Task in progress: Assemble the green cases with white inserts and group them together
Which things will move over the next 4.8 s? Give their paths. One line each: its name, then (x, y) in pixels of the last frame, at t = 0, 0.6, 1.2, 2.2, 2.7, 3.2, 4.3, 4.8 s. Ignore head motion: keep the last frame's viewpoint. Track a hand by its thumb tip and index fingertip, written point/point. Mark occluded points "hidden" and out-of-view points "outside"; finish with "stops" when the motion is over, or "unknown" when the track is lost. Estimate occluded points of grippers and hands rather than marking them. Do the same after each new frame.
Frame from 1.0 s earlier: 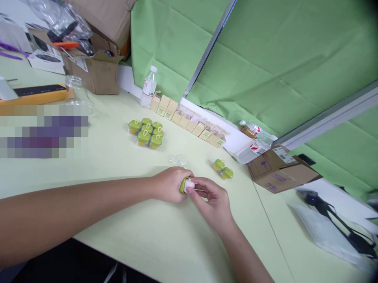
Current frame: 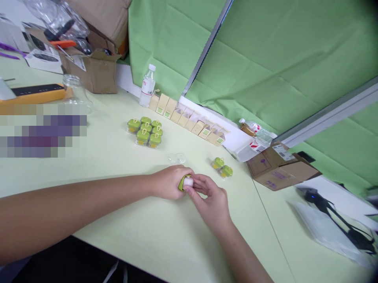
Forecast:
green case lid: (182, 183) (184, 176) (187, 178) (202, 179) (204, 177) (206, 177) (205, 178) (210, 173)
white insert: (188, 182) (191, 175) (192, 179) (198, 182) (204, 183) (206, 181) (204, 181) (203, 174)
left hand: (187, 191)/(195, 182) (194, 184)/(202, 171) (200, 188)/(204, 173) (201, 189)/(209, 173) (202, 189)/(206, 168) (196, 181)/(201, 166) (193, 178)/(199, 164) (182, 167)/(185, 148)
right hand: (187, 188)/(192, 176) (204, 173)/(206, 168) (197, 180)/(194, 175) (200, 177)/(196, 178) (204, 176)/(198, 174) (206, 175)/(200, 172) (205, 176)/(200, 173) (214, 170)/(212, 172)

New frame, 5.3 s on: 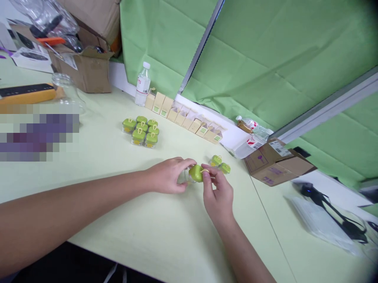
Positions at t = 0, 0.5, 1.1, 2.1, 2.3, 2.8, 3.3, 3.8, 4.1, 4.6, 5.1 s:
green case lid: (197, 173) (193, 176) (184, 180) (132, 140) (124, 133) (126, 130) (123, 127) (126, 124) (128, 124) stops
clear plastic case cup: (188, 175) (184, 179) hidden hidden (124, 140) hidden hidden hidden hidden hidden hidden
green-lidded clear case: (129, 125) (129, 125) (129, 125) (129, 125) (129, 125) (131, 123) (129, 121) (131, 119) stops
left hand: (187, 185)/(198, 167) (187, 187)/(200, 169) (183, 186)/(191, 177) unknown
right hand: (205, 174)/(203, 169) (200, 177)/(197, 169) (189, 180)/(188, 174) (187, 182)/(185, 185) (186, 183)/(184, 186) stops

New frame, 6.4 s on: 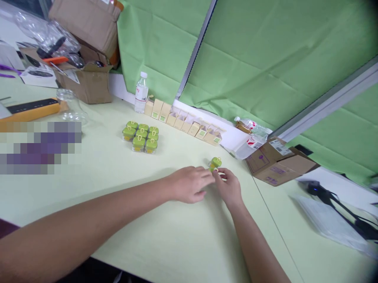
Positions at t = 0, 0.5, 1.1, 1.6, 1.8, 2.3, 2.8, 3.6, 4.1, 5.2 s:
green case lid: (223, 175) (194, 174) (209, 176) (199, 176) hidden hidden hidden (194, 177) (186, 167) (196, 169)
white insert: hidden hidden (206, 179) hidden hidden hidden hidden (199, 187) (194, 178) hidden
clear plastic case cup: hidden (189, 175) (183, 165) (179, 162) stops
left hand: (204, 195)/(212, 187) (198, 186)/(200, 167) (187, 171)/(188, 160) (192, 181)/(209, 172) (191, 188)/(210, 184) (195, 188)/(207, 186) (198, 187)/(209, 184) (188, 181)/(204, 177) (186, 175)/(194, 163) (196, 179)/(196, 164)
right hand: (214, 170)/(214, 172) (203, 172)/(201, 174) (214, 168)/(210, 171) (197, 176)/(198, 170) (194, 181)/(193, 173) (193, 184)/(191, 173) (196, 186)/(193, 176) (199, 183)/(195, 176) (191, 184)/(190, 171) (201, 174)/(201, 173)

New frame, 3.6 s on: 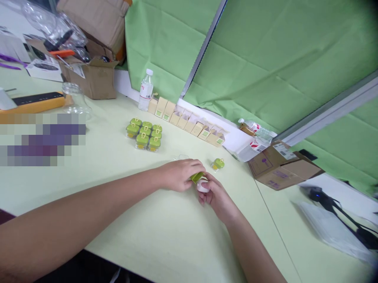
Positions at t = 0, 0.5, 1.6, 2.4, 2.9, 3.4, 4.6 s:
green case lid: (197, 177) (189, 166) (200, 169) (202, 173) (206, 172) (204, 173) (187, 187)
white insert: (203, 187) (196, 178) hidden hidden hidden hidden (197, 178)
small yellow loop clip: hidden hidden (208, 172) (201, 173) hidden hidden (175, 172)
left hand: (191, 181)/(207, 178) (190, 175)/(197, 163) (200, 180)/(201, 164) (201, 183)/(208, 166) (203, 180)/(205, 173) (199, 176)/(204, 175) (174, 170)/(171, 173)
right hand: (202, 183)/(198, 176) (194, 184)/(193, 171) (205, 175)/(205, 173) (211, 174)/(204, 170) (210, 176)/(207, 168) (203, 181)/(206, 169) (185, 196)/(189, 190)

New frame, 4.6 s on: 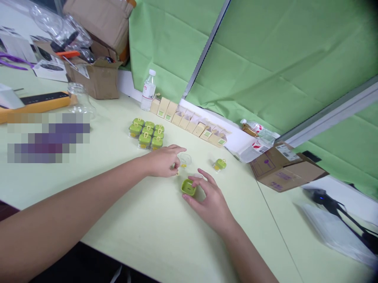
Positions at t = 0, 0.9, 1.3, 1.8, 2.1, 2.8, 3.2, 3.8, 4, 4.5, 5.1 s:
small yellow loop clip: (177, 172) (176, 171) (176, 171) (176, 171) (176, 171) (176, 171) (177, 171) (195, 175) (197, 172) (208, 171) (208, 172)
left hand: (176, 170)/(173, 173) (181, 153)/(167, 155) (180, 157)/(168, 157) (182, 155)/(169, 156) (181, 155)/(168, 156) (178, 160)/(166, 158) (174, 172)/(174, 170) (199, 176)/(193, 177) (199, 174)/(194, 174) (187, 191)/(194, 182) (187, 191)/(198, 177)
right hand: (187, 196)/(191, 190) (216, 172)/(221, 179) (217, 168)/(219, 178) (211, 168)/(212, 179) (209, 170)/(211, 180) (208, 172)/(207, 176) (208, 173)/(207, 175) (201, 174)/(198, 177) (200, 174)/(197, 176) (209, 169)/(209, 173) (207, 171)/(209, 168)

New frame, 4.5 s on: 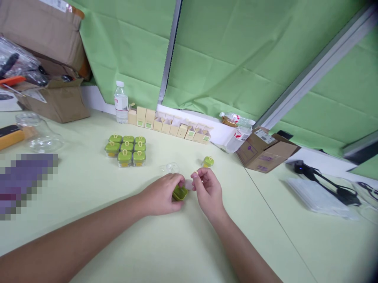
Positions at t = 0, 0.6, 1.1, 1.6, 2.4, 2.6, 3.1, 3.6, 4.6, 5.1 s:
green case lid: (180, 193) (179, 192) (182, 181) (183, 186) (185, 182) (185, 182) (185, 184) (186, 185) stops
small yellow loop clip: (196, 175) (196, 176) (188, 179) (187, 180) (184, 182) (184, 182) hidden hidden hidden hidden
left hand: (178, 201)/(183, 189) (178, 201)/(186, 183) (175, 188)/(187, 176) (176, 189)/(191, 181) (177, 187)/(189, 174) (177, 186)/(190, 173) (178, 188)/(190, 175) (178, 189)/(192, 176) (179, 192)/(194, 178) (182, 193)/(193, 178)
right hand: (195, 174)/(195, 176) (193, 176)/(195, 172) (188, 181)/(186, 180) (187, 186)/(182, 192) (187, 179)/(188, 174) (187, 179)/(186, 175) (187, 180)/(187, 175) (183, 182)/(185, 178) (184, 183)/(186, 181) (183, 182)/(186, 181)

